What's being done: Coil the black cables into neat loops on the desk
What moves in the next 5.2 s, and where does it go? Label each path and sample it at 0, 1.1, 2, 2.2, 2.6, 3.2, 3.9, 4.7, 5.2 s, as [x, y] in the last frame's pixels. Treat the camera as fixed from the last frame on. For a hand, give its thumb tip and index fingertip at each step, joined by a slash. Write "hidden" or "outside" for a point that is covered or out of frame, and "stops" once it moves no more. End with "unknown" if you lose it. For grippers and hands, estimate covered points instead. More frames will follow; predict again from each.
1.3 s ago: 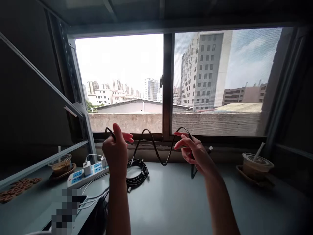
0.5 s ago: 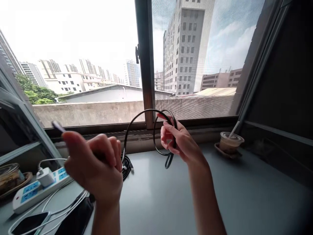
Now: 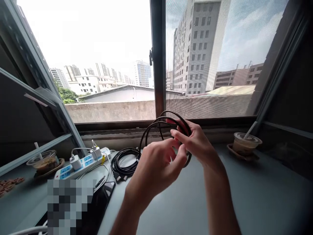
black cable: [164, 131] [163, 138] [167, 121] [164, 133] [161, 134] [155, 139] [160, 145] [159, 143] [148, 143]
left hand: [183, 150]/[181, 157] [144, 124]/[138, 144] [150, 118]/[154, 132] [150, 121]/[153, 131] [166, 139]/[161, 137] [151, 136]/[138, 111] [147, 121]/[140, 136] [152, 127]/[141, 138] [144, 130]/[143, 130]
right hand: [171, 131]/[167, 123] [170, 127]/[178, 140] [179, 116]/[178, 117] [171, 123]/[174, 119] [170, 128]/[168, 118] [165, 141]/[173, 150] [166, 132]/[171, 118] [172, 131]/[167, 118] [153, 135]/[155, 119]

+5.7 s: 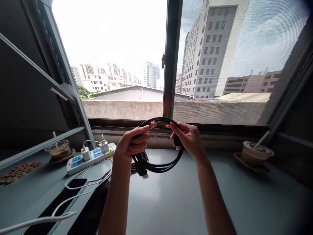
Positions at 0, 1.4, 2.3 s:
black cable: [158, 145] [165, 143] [167, 160]
left hand: [148, 127]/[152, 128] [158, 125]/[156, 134] [162, 159]/[159, 158]
right hand: [170, 125]/[168, 130] [173, 129]/[171, 124] [174, 152]/[175, 151]

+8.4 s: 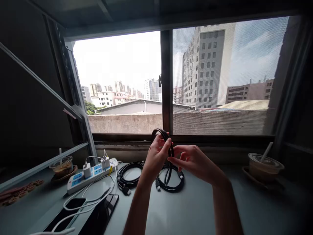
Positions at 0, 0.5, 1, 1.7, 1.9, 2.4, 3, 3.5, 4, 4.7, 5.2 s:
black cable: [164, 149] [165, 153] [158, 155] [159, 154] [160, 149] [158, 152] [173, 147] [172, 144] [175, 144] [169, 145] [169, 137]
left hand: [171, 139]/[171, 137] [152, 136]/[155, 137] [129, 136]/[137, 136] [151, 140]/[146, 133] [158, 145]/[151, 131] [177, 150]/[170, 133] [115, 131]/[127, 142] [92, 133]/[98, 153] [141, 138]/[145, 143] [89, 137]/[101, 141] [96, 132]/[109, 144]
right hand: [168, 162]/[170, 161] [174, 151]/[181, 152] [185, 143]/[188, 140] [182, 138]/[178, 130] [186, 133]/[176, 130] [166, 143]/[176, 131] [203, 135]/[196, 135] [215, 136]/[211, 142] [209, 127]/[203, 126] [236, 131]/[228, 136] [220, 132]/[212, 124]

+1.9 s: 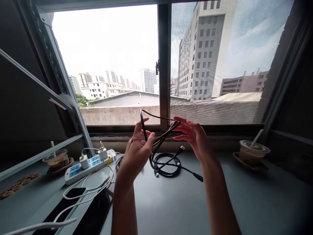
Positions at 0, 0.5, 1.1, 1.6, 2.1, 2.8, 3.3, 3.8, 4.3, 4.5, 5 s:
black cable: [159, 138] [157, 140] [173, 135] [172, 131] [174, 132] [168, 133] [169, 125] [176, 146] [179, 153] [181, 146] [185, 128]
left hand: [157, 134]/[149, 120] [177, 137]/[169, 122] [111, 119]/[125, 131] [84, 122]/[93, 143] [139, 127]/[143, 133] [82, 127]/[96, 131] [89, 120]/[105, 134] [131, 122]/[118, 147] [153, 130]/[139, 148] [163, 136]/[153, 140] [170, 134]/[175, 135]
right hand: [186, 121]/[175, 118] [165, 131]/[175, 120] [202, 122]/[195, 123] [214, 123]/[208, 130] [209, 114]/[202, 114] [234, 118]/[225, 124] [219, 119]/[211, 112] [192, 123]/[182, 126] [189, 129]/[180, 128] [190, 128]/[187, 123] [195, 131]/[192, 129]

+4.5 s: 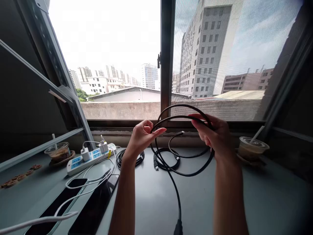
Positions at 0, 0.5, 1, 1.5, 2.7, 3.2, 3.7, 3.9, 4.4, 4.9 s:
black cable: [182, 139] [187, 121] [166, 132] [168, 138] [173, 121] [175, 120] [170, 130] [169, 135] [165, 138] [169, 141]
left hand: [164, 129]/[154, 133] [170, 128]/[176, 129] [155, 127]/[158, 123] [160, 124]/[162, 120] [177, 130]/[184, 146] [157, 117]/[159, 123] [161, 121]/[159, 122] [167, 125]/[162, 123] [161, 120]/[152, 134] [153, 116]/[144, 136]
right hand: [191, 121]/[188, 117] [197, 123]/[194, 122] [179, 125]/[179, 115] [172, 129]/[184, 138] [183, 125]/[199, 144] [182, 119]/[192, 104] [180, 119]/[181, 110] [181, 118]/[179, 118] [171, 127]/[175, 126] [172, 129]/[175, 146]

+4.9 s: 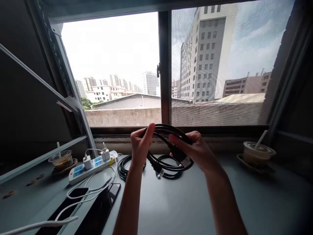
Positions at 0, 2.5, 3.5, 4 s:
black cable: [169, 148] [171, 165] stops
left hand: [152, 124]/[144, 143] [164, 158]/[160, 156] outside/[157, 221] [149, 228]/[149, 205]
right hand: [171, 137]/[175, 154] [177, 156]/[178, 156] [201, 231]/[194, 213] [198, 224]/[205, 204]

